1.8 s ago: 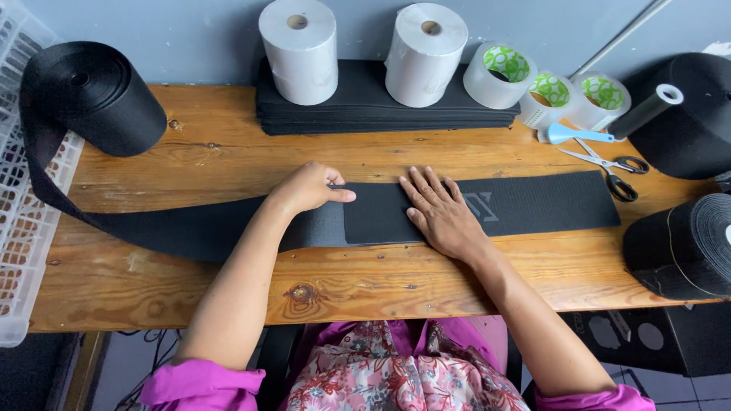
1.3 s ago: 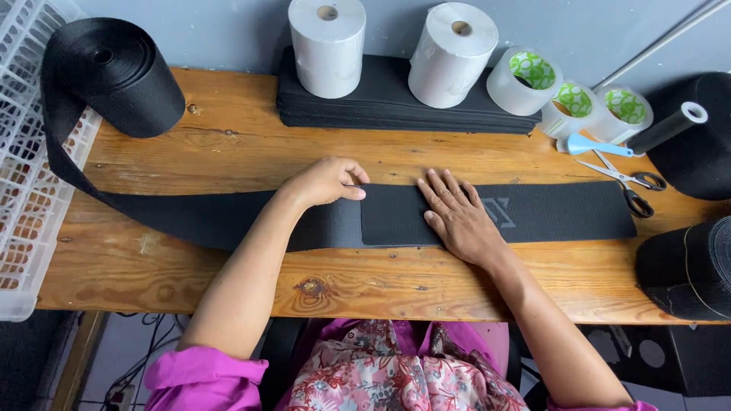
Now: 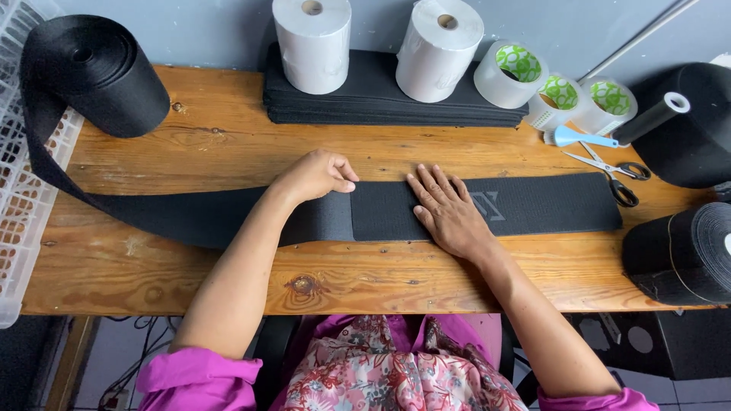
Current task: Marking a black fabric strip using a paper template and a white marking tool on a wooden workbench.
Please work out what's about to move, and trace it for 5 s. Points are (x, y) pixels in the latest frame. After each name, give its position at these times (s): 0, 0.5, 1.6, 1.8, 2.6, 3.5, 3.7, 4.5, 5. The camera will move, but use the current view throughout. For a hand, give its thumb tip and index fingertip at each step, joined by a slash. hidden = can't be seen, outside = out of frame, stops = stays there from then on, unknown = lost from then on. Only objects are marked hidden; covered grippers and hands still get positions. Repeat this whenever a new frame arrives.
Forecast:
long black fabric strip: (206, 217) (197, 216) (181, 217) (183, 216) (180, 217) (178, 217) (184, 215) (192, 219) (196, 219)
black rectangular template with logo: (487, 207) (477, 211) (451, 211) (451, 211) (449, 211) (446, 211) (456, 213) (461, 214) (464, 215)
left hand: (354, 191)/(356, 182) (347, 187)/(342, 182) (322, 182)/(322, 173) (324, 184)/(323, 173) (323, 182)/(317, 168) (320, 182)/(319, 175) (331, 186)/(326, 175) (338, 191)/(330, 175) (342, 192)/(333, 178)
right hand: (416, 209)/(408, 178) (403, 206)/(399, 175) (557, 243)/(548, 219) (568, 247)/(568, 223) (595, 247)/(578, 228) (559, 241)/(568, 229) (569, 247)/(578, 226) (574, 248)/(566, 223) (570, 237)/(571, 227)

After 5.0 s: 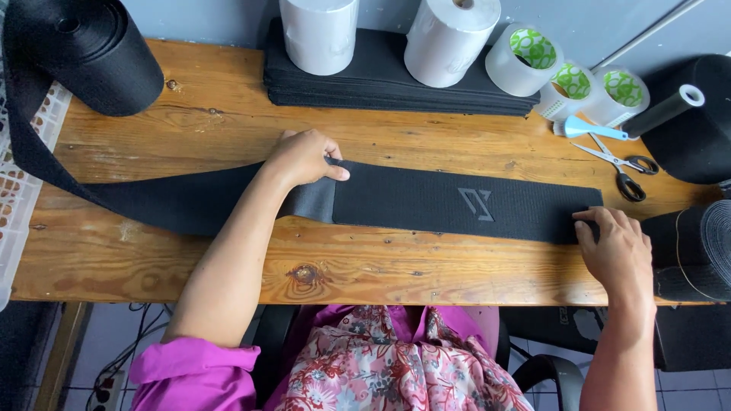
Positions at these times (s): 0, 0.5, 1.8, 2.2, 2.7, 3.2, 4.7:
long black fabric strip: (196, 202) (199, 202) (221, 199) (237, 197) (206, 202) (192, 202) (205, 201)
black rectangular template with logo: (473, 204) (476, 200) (496, 187) (512, 194) (479, 185) (467, 185) (485, 192)
black-handled scissors: (616, 161) (616, 161) (616, 161) (616, 161) (612, 158) (607, 159) (451, 133)
left hand: (349, 177)/(339, 162) (345, 177)/(341, 168) (365, 175)/(360, 168) (384, 183)/(378, 178) (355, 174)/(343, 165) (341, 170)/(330, 160) (350, 178)/(347, 168)
right hand: (579, 228)/(579, 219) (497, 198)/(520, 168) (482, 179)/(490, 149) (499, 189)/(506, 159) (627, 143)/(626, 135) (614, 156)/(617, 158) (450, 132)/(451, 115)

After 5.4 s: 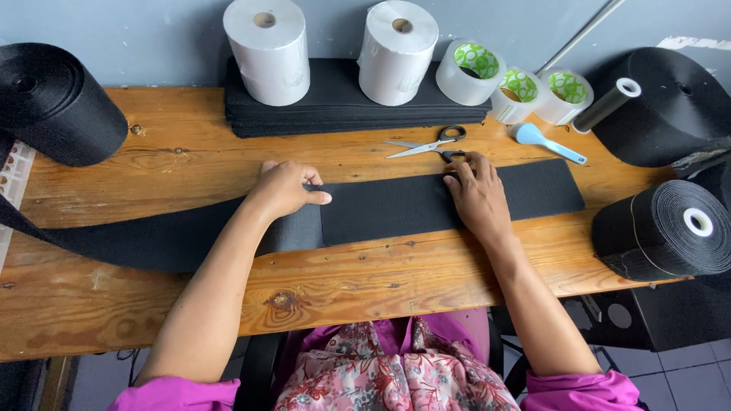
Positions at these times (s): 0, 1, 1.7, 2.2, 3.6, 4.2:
right hand: (447, 179)/(452, 168) (444, 180)/(450, 173) (434, 185)/(442, 170) (374, 203)/(372, 170) (342, 205)/(335, 174) (344, 205)/(336, 175)

